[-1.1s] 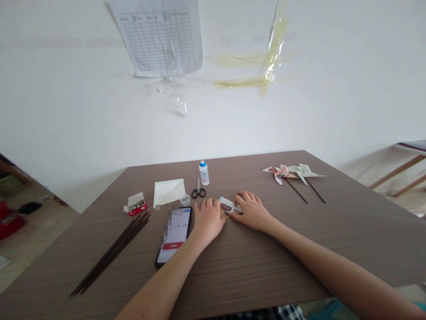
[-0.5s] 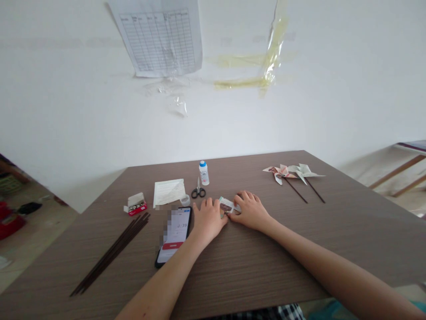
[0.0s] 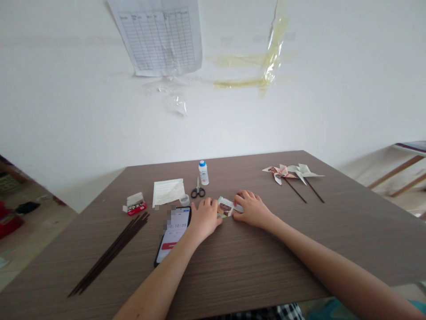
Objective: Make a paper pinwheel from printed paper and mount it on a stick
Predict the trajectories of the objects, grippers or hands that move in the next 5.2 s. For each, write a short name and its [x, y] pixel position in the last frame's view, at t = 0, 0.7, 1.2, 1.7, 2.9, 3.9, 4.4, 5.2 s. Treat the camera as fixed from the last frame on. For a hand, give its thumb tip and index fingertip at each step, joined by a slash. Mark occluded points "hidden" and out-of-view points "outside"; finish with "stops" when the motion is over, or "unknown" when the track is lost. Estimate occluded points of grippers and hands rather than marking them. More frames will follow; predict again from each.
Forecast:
left hand: [217, 218]/[220, 208] [212, 220]/[220, 210] [208, 222]/[218, 209] [204, 223]/[218, 209] [209, 216]/[218, 210] stops
right hand: [233, 213]/[232, 206] [239, 213]/[232, 206] [244, 212]/[233, 206] [248, 212]/[234, 206] [237, 208]/[233, 205] [236, 209]/[233, 205] [239, 208]/[234, 204] [239, 207]/[234, 205]

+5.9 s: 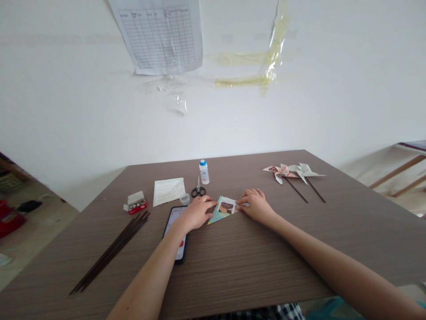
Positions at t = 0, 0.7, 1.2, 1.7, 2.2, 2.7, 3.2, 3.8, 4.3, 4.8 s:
square printed paper sheet: [224, 209] [224, 209] [224, 208] [224, 208] [226, 209] [230, 219] [228, 213] [228, 210] [229, 212] [230, 214]
left hand: [212, 215]/[220, 207] [211, 214]/[220, 203] [212, 209]/[218, 206] [211, 208]/[216, 208] [215, 214]/[218, 205] [217, 229]/[217, 204] [218, 217]/[223, 201] [218, 219]/[220, 205] [212, 215]/[223, 207] [214, 218]/[227, 212]

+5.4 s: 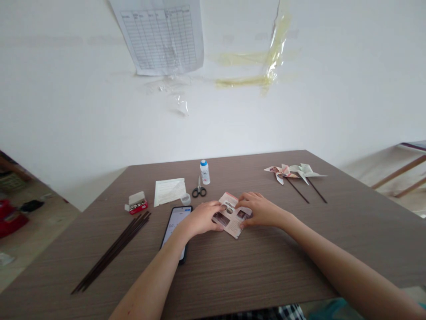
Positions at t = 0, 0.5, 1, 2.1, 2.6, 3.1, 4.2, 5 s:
square printed paper sheet: [231, 214] [231, 214] [232, 213] [230, 206] stops
left hand: [219, 230]/[228, 213] [218, 229]/[228, 212] [223, 222]/[228, 214] [221, 208]/[223, 213] unknown
right hand: [238, 227]/[233, 212] [241, 230]/[235, 214] [244, 230]/[236, 217] [243, 215]/[239, 215] [239, 206]/[231, 199] [239, 208]/[234, 209] stops

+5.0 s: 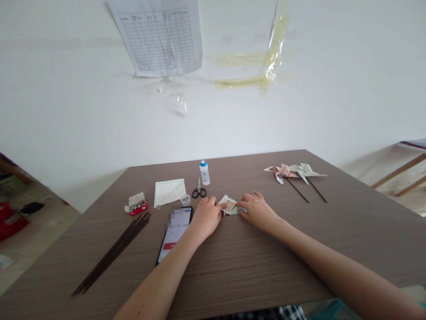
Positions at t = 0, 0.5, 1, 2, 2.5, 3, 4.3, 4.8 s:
right hand: [240, 208]/[234, 207] [240, 208]/[234, 207] [240, 208]/[234, 208] [240, 208]/[236, 210] [240, 209]/[236, 211] [239, 208]/[237, 213] [227, 211]/[227, 209] [228, 214]/[227, 208]

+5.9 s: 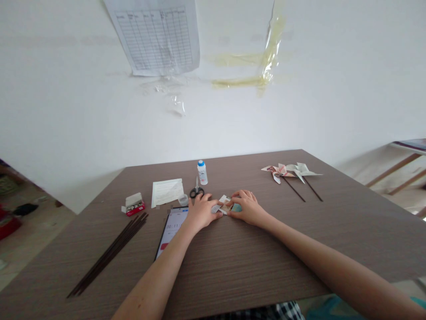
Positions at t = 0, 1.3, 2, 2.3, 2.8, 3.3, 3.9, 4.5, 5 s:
left hand: [220, 214]/[222, 205] [208, 216]/[219, 205] [199, 216]/[218, 205] [198, 214]/[216, 205] [221, 213]/[223, 206] stops
right hand: [226, 213]/[225, 207] [227, 213]/[225, 208] [228, 214]/[225, 208] [228, 214]/[225, 208] [227, 213]/[225, 208] [231, 212]/[224, 202] [243, 214]/[232, 196] [247, 214]/[233, 195] [252, 215]/[235, 194]

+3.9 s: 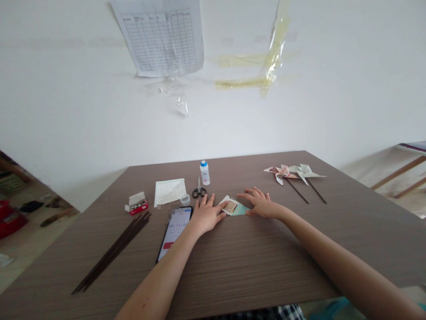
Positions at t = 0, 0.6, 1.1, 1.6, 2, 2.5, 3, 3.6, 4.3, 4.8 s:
right hand: [246, 214]/[235, 196] [250, 214]/[236, 196] [255, 216]/[237, 195] unknown

